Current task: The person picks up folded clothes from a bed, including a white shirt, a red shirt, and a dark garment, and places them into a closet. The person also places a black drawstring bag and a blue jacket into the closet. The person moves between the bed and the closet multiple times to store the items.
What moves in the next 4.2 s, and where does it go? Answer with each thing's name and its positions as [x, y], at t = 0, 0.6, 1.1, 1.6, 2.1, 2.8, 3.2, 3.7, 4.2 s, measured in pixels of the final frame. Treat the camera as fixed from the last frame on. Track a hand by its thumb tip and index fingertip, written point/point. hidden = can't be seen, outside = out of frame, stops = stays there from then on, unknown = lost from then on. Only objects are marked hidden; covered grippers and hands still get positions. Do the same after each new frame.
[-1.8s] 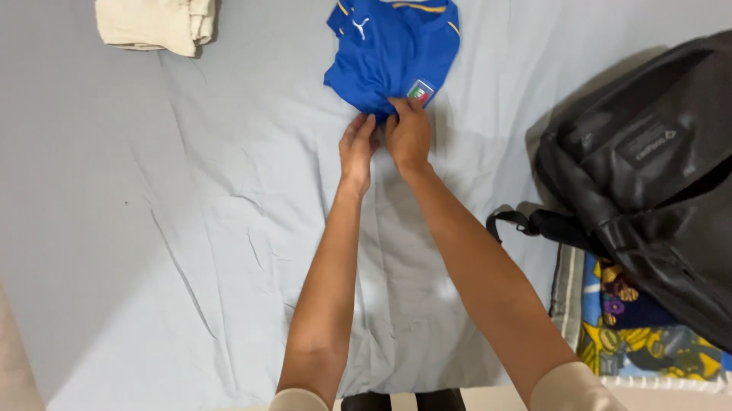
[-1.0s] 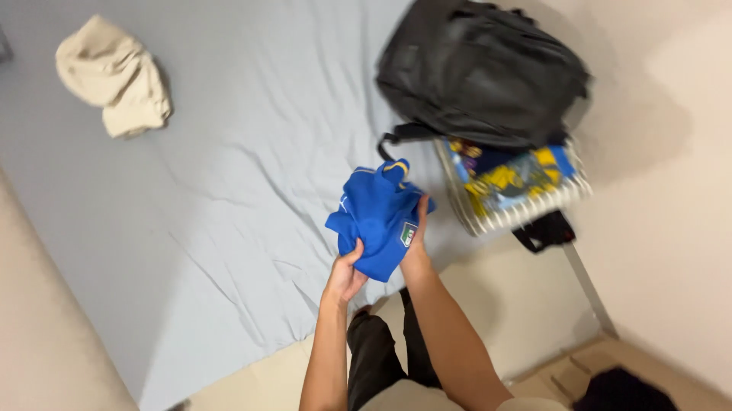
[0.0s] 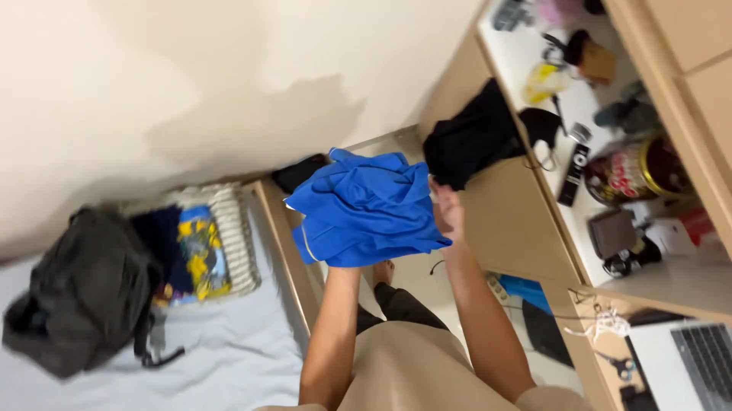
blue football jersey: [366, 209] [449, 125] [442, 165] [471, 170] [441, 201] [484, 255] [497, 233] [529, 215] hidden
light wooden lower cabinet door: [517, 223] [517, 223] [517, 223] [516, 249] [500, 271] [460, 322] stops
left hand: [342, 213]/[349, 185] [436, 147]/[443, 110] [454, 153]/[462, 151] [478, 166]/[485, 155] [453, 199]/[462, 192] [489, 245]/[494, 245] [499, 222]/[504, 224] [532, 214]/[547, 204] [572, 222]/[580, 220]
right hand: [447, 188]/[429, 181] [478, 144]/[464, 140] [466, 165]/[461, 170] [504, 182]/[531, 175] [477, 220]/[481, 225] [478, 300]/[491, 304] [486, 246]/[491, 245] [531, 228]/[539, 232] unknown

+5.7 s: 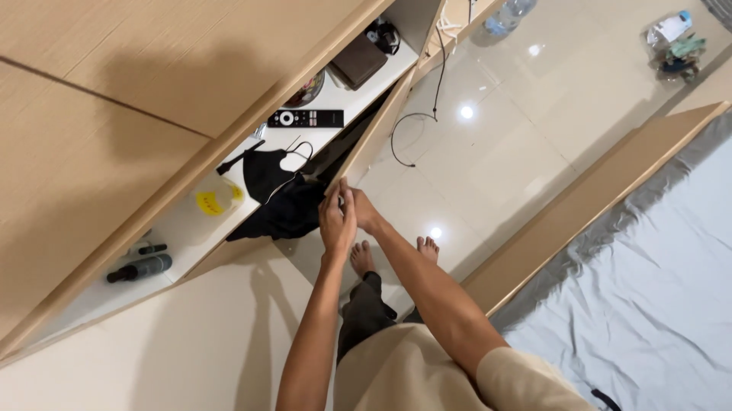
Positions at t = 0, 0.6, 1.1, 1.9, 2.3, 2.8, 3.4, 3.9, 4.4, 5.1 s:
black backpack: hidden hidden hidden outside outside outside outside outside [501, 385] [352, 264]
light wooden lower cabinet door: [375, 131] [369, 131] [362, 138] stops
left hand: [350, 193]/[342, 179] [332, 177]/[320, 165] [483, 196]/[485, 175] outside outside outside outside outside outside [350, 305]/[341, 305]
right hand: [336, 193]/[333, 197] [322, 175]/[321, 178] [511, 191]/[511, 169] outside outside outside outside outside outside [346, 278]/[337, 286]

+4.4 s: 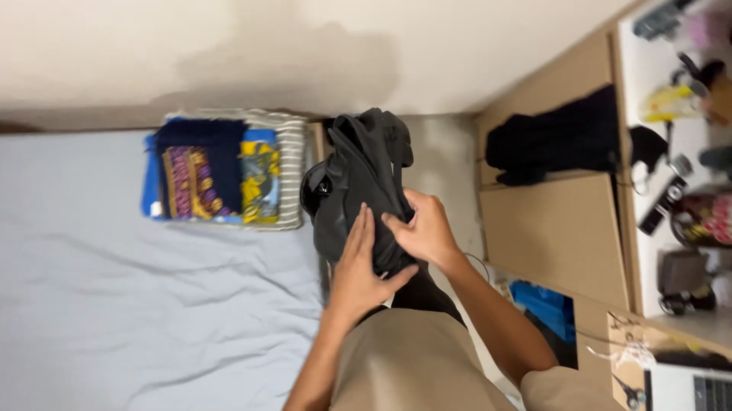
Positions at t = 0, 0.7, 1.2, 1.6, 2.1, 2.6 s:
black backpack: [360, 188] [435, 156] [446, 132] [442, 137] stops
left hand: [394, 260]/[357, 207] [443, 128]/[448, 121] [460, 112]/[458, 102] [481, 125]/[483, 119] [491, 204]/[496, 194] [498, 304]/[511, 291]
right hand: [384, 215]/[382, 201] [473, 141]/[470, 130] [485, 113]/[483, 100] [508, 147]/[513, 139] [537, 252]/[543, 240] [569, 370]/[577, 348]

